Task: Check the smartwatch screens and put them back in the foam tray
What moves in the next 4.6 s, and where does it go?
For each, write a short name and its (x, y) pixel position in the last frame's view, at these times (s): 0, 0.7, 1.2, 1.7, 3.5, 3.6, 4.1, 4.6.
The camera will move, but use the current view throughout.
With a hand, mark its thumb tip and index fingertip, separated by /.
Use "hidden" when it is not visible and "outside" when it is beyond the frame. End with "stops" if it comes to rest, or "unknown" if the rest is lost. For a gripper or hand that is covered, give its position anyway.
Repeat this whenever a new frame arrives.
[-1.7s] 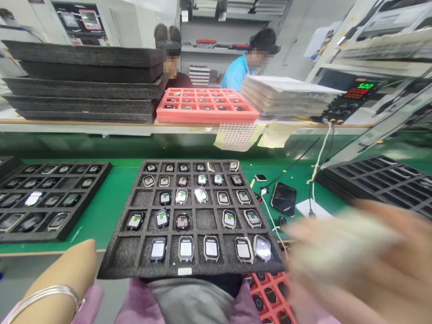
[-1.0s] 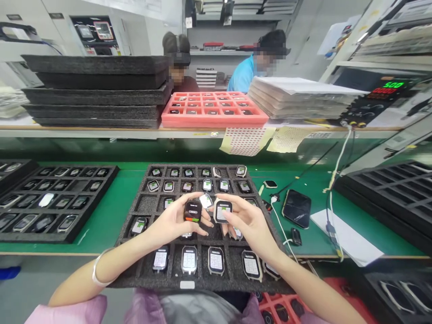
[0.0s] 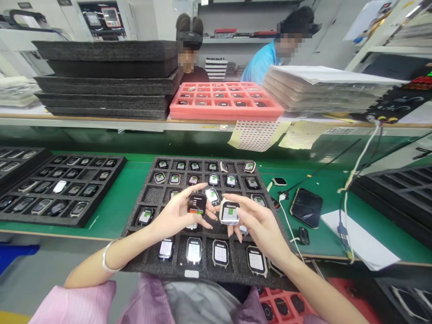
silver smartwatch: (229, 213) (224, 216) (215, 216) stops
black smartwatch: (196, 204) (194, 205) (171, 222) (144, 228) hidden hidden (136, 248) (136, 248)
black smartwatch: (165, 248) (165, 248) (165, 248) (165, 248) (169, 241) (168, 239) (199, 180) (196, 193)
silver smartwatch: (194, 250) (194, 250) (194, 250) (188, 247) (213, 205) (214, 203) (224, 206) (225, 209)
left hand: (209, 215)/(209, 183) (205, 222)/(206, 182) (185, 242)/(182, 191) (162, 232)/(162, 199) (173, 255)/(170, 234) (174, 253)/(174, 227) (208, 191)/(205, 173) (200, 197)/(205, 178)
right hand: (234, 209)/(224, 195) (223, 226)/(218, 197) (216, 223)/(209, 204) (195, 243)/(185, 233) (207, 209)/(210, 192) (207, 208)/(211, 190) (223, 199)/(219, 192) (230, 199)/(220, 195)

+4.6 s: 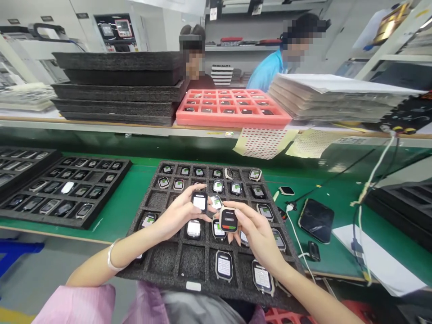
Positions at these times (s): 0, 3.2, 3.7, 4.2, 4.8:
black smartwatch: (199, 202) (161, 215) (200, 219) (194, 210) (194, 214)
silver smartwatch: (229, 220) (230, 206) (233, 212) (229, 213) (230, 220)
left hand: (204, 206)/(209, 187) (187, 236)/(180, 181) (209, 229)/(211, 198) (205, 224)/(205, 190) (203, 214)/(206, 194)
right hand: (234, 210)/(224, 204) (230, 217)/(229, 189) (230, 211)/(228, 196) (227, 224)/(224, 195) (234, 217)/(224, 200)

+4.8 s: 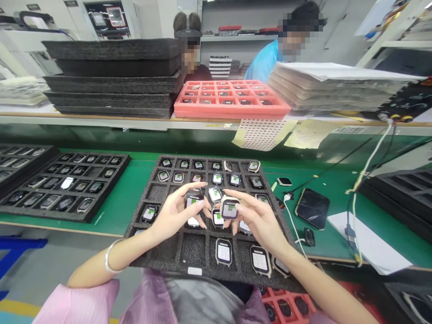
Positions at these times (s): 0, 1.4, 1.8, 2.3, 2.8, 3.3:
black smartwatch: (195, 202) (161, 248) (166, 251) stops
silver smartwatch: (230, 209) (196, 249) stops
silver smartwatch: (223, 251) (223, 251) (225, 261) (221, 240) (218, 217) (223, 214)
silver smartwatch: (261, 260) (261, 260) (261, 269) (269, 277) (249, 212) (250, 214)
left hand: (204, 202)/(206, 184) (177, 256)/(185, 230) (215, 261)/(220, 254) unknown
right hand: (234, 205)/(224, 190) (247, 258)/(248, 250) (265, 286)/(263, 261) (269, 296)/(259, 266) (251, 236)/(242, 199) (247, 208)/(243, 199)

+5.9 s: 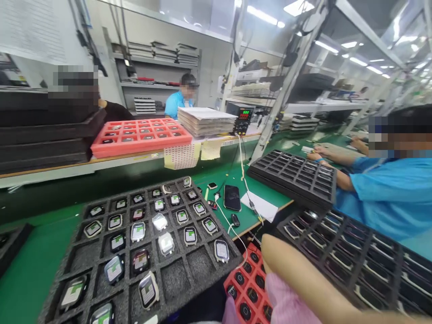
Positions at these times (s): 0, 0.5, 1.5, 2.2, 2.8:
silver smartwatch: hidden hidden (143, 220) (143, 223) (148, 229)
silver smartwatch: hidden (168, 205) (167, 214) (166, 224) (180, 239)

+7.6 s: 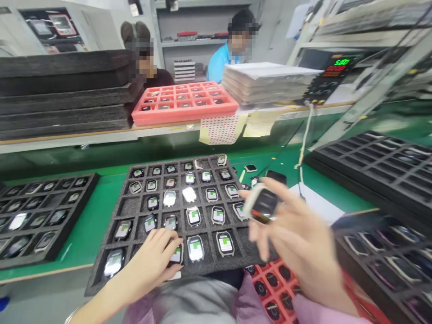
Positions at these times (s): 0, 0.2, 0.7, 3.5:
black foam tray of smartwatches: (181, 212) (181, 212) (181, 212) (70, 209)
silver smartwatch: (194, 216) (194, 216) (194, 216) (57, 218)
black smartwatch: (114, 262) (114, 262) (114, 262) outside
silver smartwatch: (176, 253) (176, 253) (176, 253) (13, 263)
silver smartwatch: (196, 248) (196, 248) (196, 248) (73, 242)
silver smartwatch: (225, 242) (225, 242) (225, 242) (103, 236)
silver smartwatch: hidden (236, 205) (227, 214) (121, 228)
left hand: (178, 259)/(184, 242) (175, 259)/(182, 243) (176, 263)/(180, 244) outside

